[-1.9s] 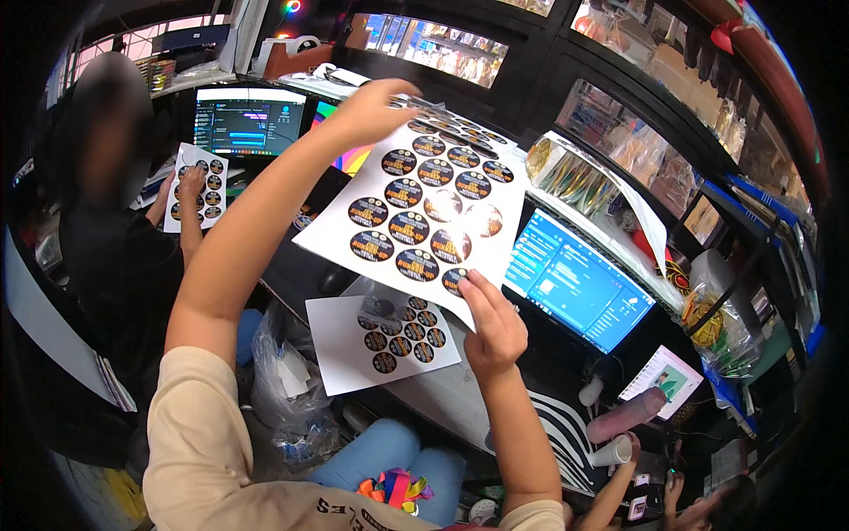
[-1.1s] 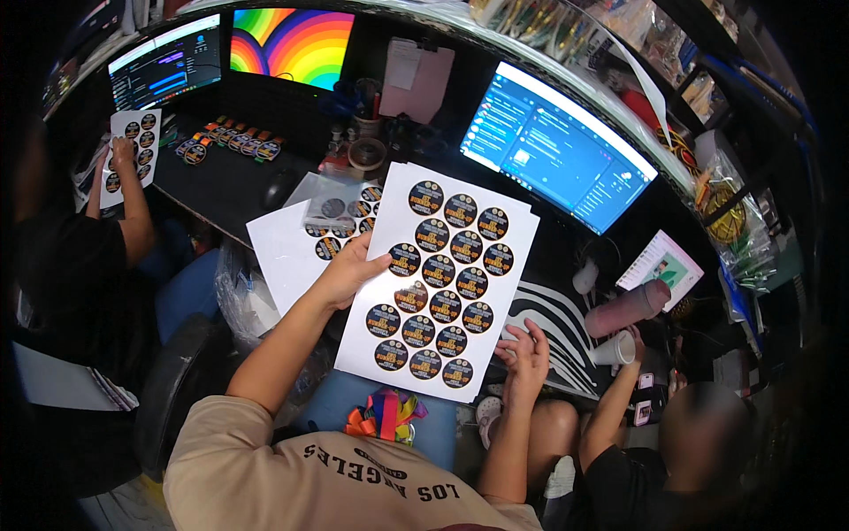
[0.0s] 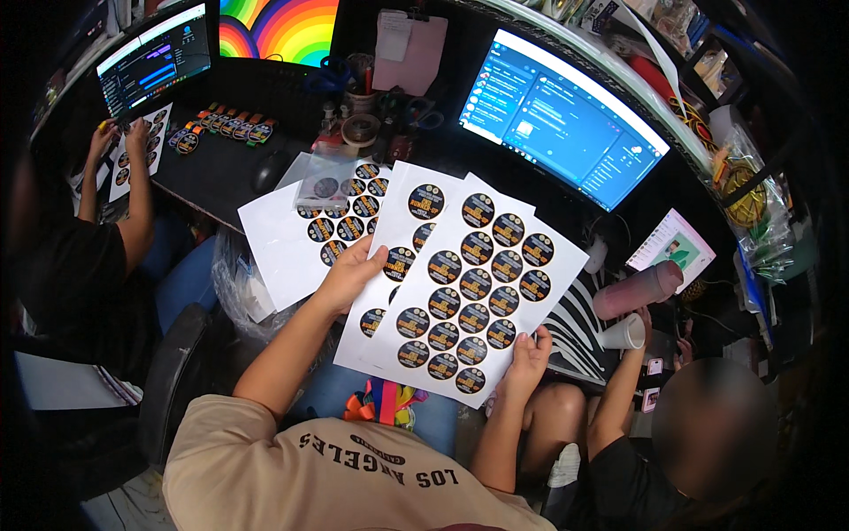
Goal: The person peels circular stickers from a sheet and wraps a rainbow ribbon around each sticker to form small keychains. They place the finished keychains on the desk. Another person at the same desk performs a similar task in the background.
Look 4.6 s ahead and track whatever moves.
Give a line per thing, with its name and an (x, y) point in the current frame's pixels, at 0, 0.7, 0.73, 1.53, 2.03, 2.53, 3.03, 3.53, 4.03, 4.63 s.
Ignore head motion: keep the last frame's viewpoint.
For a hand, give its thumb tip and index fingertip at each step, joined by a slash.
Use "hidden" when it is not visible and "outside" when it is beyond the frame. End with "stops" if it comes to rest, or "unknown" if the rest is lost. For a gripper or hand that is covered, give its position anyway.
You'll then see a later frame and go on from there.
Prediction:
full sheet of round runner-up stickers: (475, 292) (503, 310) (501, 311) (557, 322) (555, 320) (551, 323) (485, 289) (470, 298) (491, 331) (541, 331)
full sheet of round runner-up stickers: (405, 259) (414, 277) (411, 278) (427, 261) (427, 259) (427, 261) (402, 250) (400, 286) (427, 318) (492, 338)
sheet of champion and runner-up stickers: hidden (393, 177) (391, 178) (370, 154) (366, 149) (368, 147) (389, 167) (420, 186) (422, 242) (427, 259)
left hand: (387, 250)/(398, 241) (388, 246)/(393, 231) (387, 246)/(392, 232) (373, 225)/(380, 210) (369, 224)/(376, 210) (369, 227)/(376, 211) (383, 246)/(382, 224) (380, 245)/(394, 238) (366, 232)/(389, 230) (360, 228)/(385, 224)
right hand: (523, 335)/(535, 324) (541, 346)/(554, 335) (540, 347)/(553, 335) (553, 350)/(560, 332) (551, 350)/(560, 332) (550, 351)/(559, 332) (536, 339)/(548, 327) (514, 338)/(520, 323) (528, 347)/(540, 328) (538, 350)/(543, 329)

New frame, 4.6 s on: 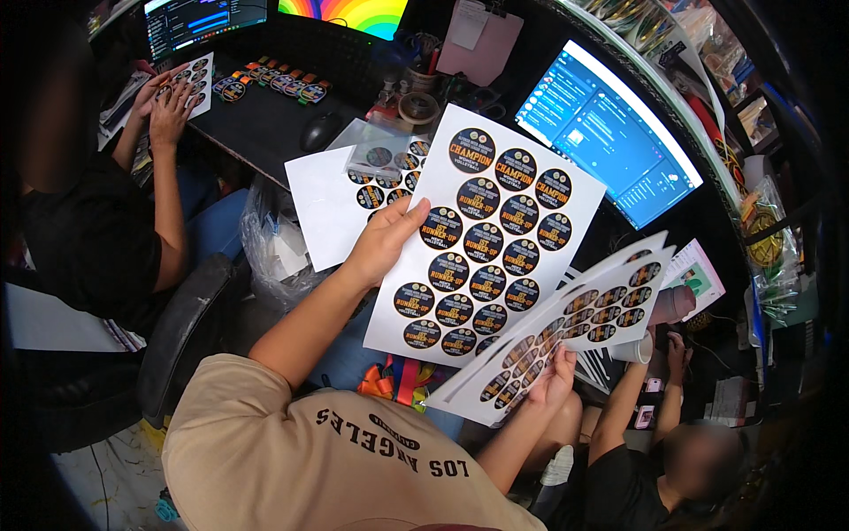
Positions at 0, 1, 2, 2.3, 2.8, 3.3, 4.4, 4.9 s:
full sheet of round runner-up stickers: (564, 332) (508, 308) (529, 270) (522, 226) (428, 155) (452, 153) outside outside
sheet of champion and runner-up stickers: (483, 243) (504, 228) hidden hidden hidden hidden hidden hidden
left hand: (424, 202)/(446, 203) (460, 258)/(473, 259) (471, 252)/(475, 221) (444, 222)/(441, 185) (330, 194)/(327, 156) outside outside outside
right hand: (559, 349)/(566, 330) (539, 344)/(556, 330) (541, 304)/(565, 293) (548, 292)/(568, 267) (494, 258)/(505, 218) (569, 258)/(546, 200) (568, 43)/(546, 29) outside

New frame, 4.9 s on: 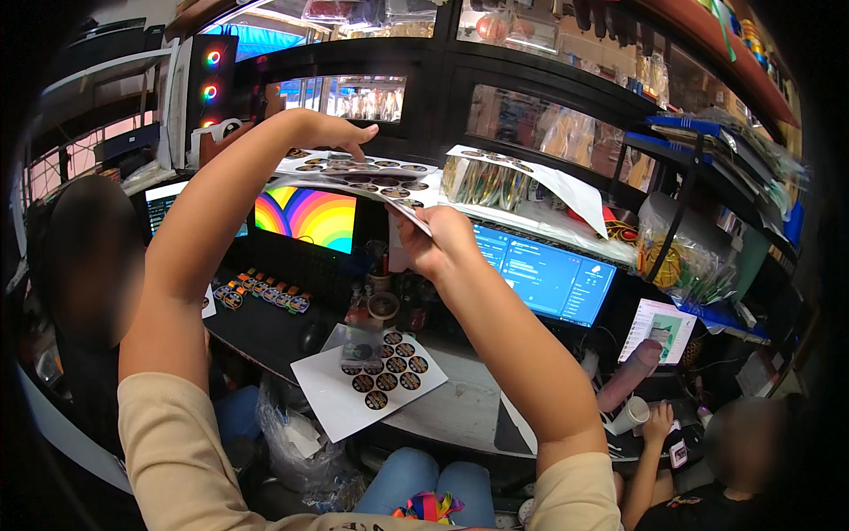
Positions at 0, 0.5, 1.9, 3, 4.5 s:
full sheet of round runner-up stickers: (385, 196) (389, 205) (358, 214) (371, 180) (346, 200)
partly used sheet with thirteen stickers: (537, 175) (537, 175) (537, 175) (537, 175) (442, 277)
sheet of twelve large round stickers: (365, 166) (376, 174) (390, 139) (391, 160) (365, 169)
left hand: (379, 131)/(360, 163) (351, 170)/(353, 172) (355, 155)/(365, 140) (375, 161)/(363, 162) (372, 211)/(411, 212)
right hand: (415, 209)/(407, 202) (417, 218)/(417, 202) (392, 242)/(404, 208) (403, 197)/(418, 189) (499, 352)/(489, 338)

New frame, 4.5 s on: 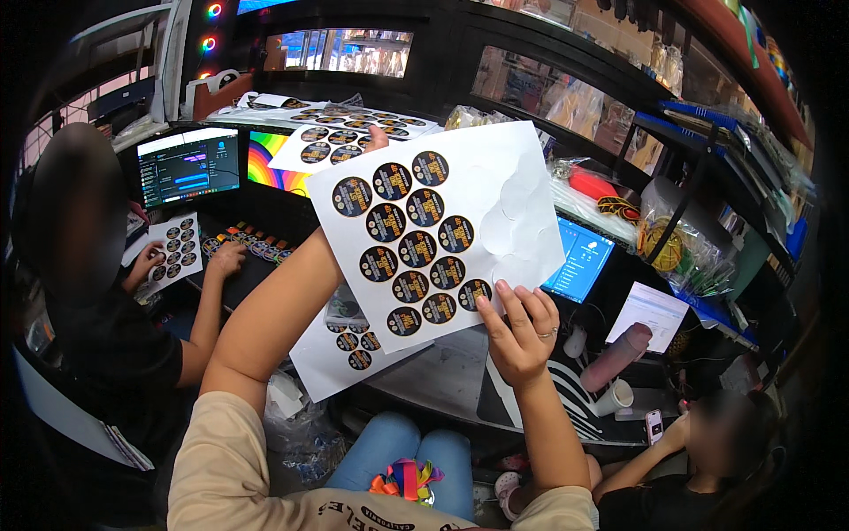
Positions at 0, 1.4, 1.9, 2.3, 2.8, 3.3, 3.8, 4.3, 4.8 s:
partly used sheet with thirteen stickers: (438, 232) (415, 246) (444, 359) (438, 388) (457, 386) (470, 386) (471, 389) (494, 383) (539, 396)
half-empty sheet of round stickers: (348, 353) (348, 353) (348, 353) (348, 353) (348, 353) (348, 353) (348, 353) (348, 353) (410, 341)
left hand: (369, 161)/(410, 164) (391, 220)/(427, 226) (378, 287)/(422, 295) (407, 354)/(420, 343) (418, 346)/(430, 342) (436, 362)/(444, 359) (440, 362)/(449, 359) (401, 375)/(409, 358) (431, 395)/(446, 380)
right hand: (493, 316)/(484, 300) (388, 355)/(386, 339) (383, 375)/(394, 346) (457, 389)/(478, 369) (496, 384)/(498, 373) (508, 386)/(510, 376) (513, 387)/(515, 377) (531, 383)/(532, 371) (549, 388)/(543, 372)

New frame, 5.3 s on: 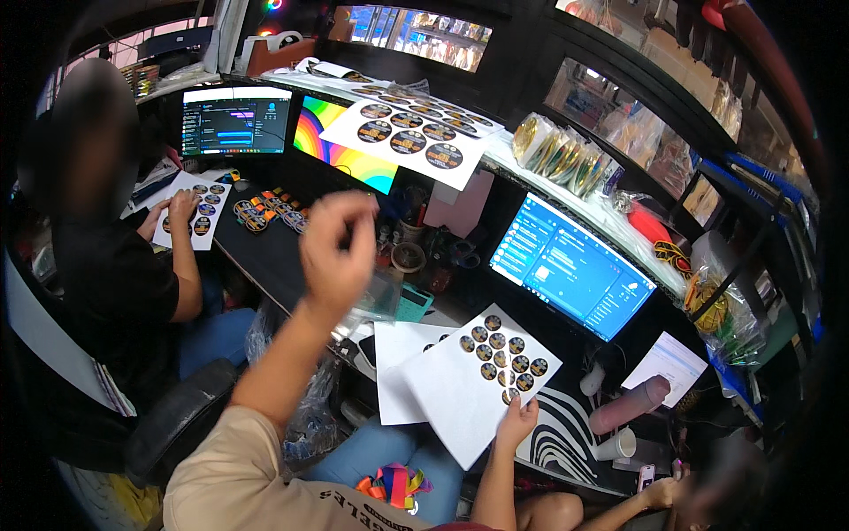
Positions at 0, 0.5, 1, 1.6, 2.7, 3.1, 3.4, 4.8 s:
partly used sheet with thirteen stickers: (480, 378) (463, 389) (463, 390) (462, 388) (458, 393) (453, 387) (450, 445) (449, 388)
sheet of twelve large round stickers: (424, 109) (424, 109) (424, 104) (437, 107) (455, 17) (376, 18) (378, 313) (419, 370)
left hand: (361, 217)/(365, 207) (356, 78)/(346, 84) (369, 69)/(351, 82) (385, 63)/(367, 72) outside (191, 37)/(208, 25) (276, 311)/(297, 243) (348, 359)/(374, 326)
right hand: (516, 398)/(527, 388) (505, 400)/(530, 390) (505, 402)/(524, 392) (505, 402)/(521, 393) (505, 405)/(521, 396) (506, 402)/(521, 393) (507, 401)/(522, 393) (477, 423)/(494, 397)

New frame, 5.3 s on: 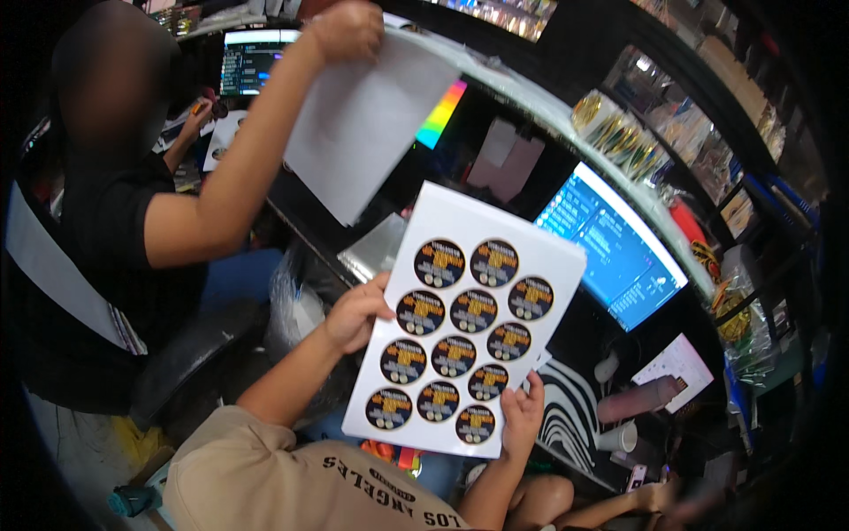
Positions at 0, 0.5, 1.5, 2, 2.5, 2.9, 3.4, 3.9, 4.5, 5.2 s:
sheet of twelve large round stickers: (462, 329) (555, 168) hidden hidden hidden hidden hidden hidden hidden hidden
left hand: (393, 317)/(420, 280) (464, 132)/(475, 109) (466, 148)/(485, 130) (174, 435)/(183, 509) (286, 376)/(240, 439) (303, 383)/(237, 444) (322, 382)/(244, 419) (332, 379)/(248, 410) (332, 365)/(241, 366) (349, 373)/(265, 376)
right hand: (508, 392)/(527, 370) (621, 411)/(627, 385) (543, 418)/(541, 405) (450, 399)/(443, 390) (381, 394)/(373, 390) (374, 396)/(367, 390) (370, 396)/(363, 391) (366, 398)/(358, 390) stops

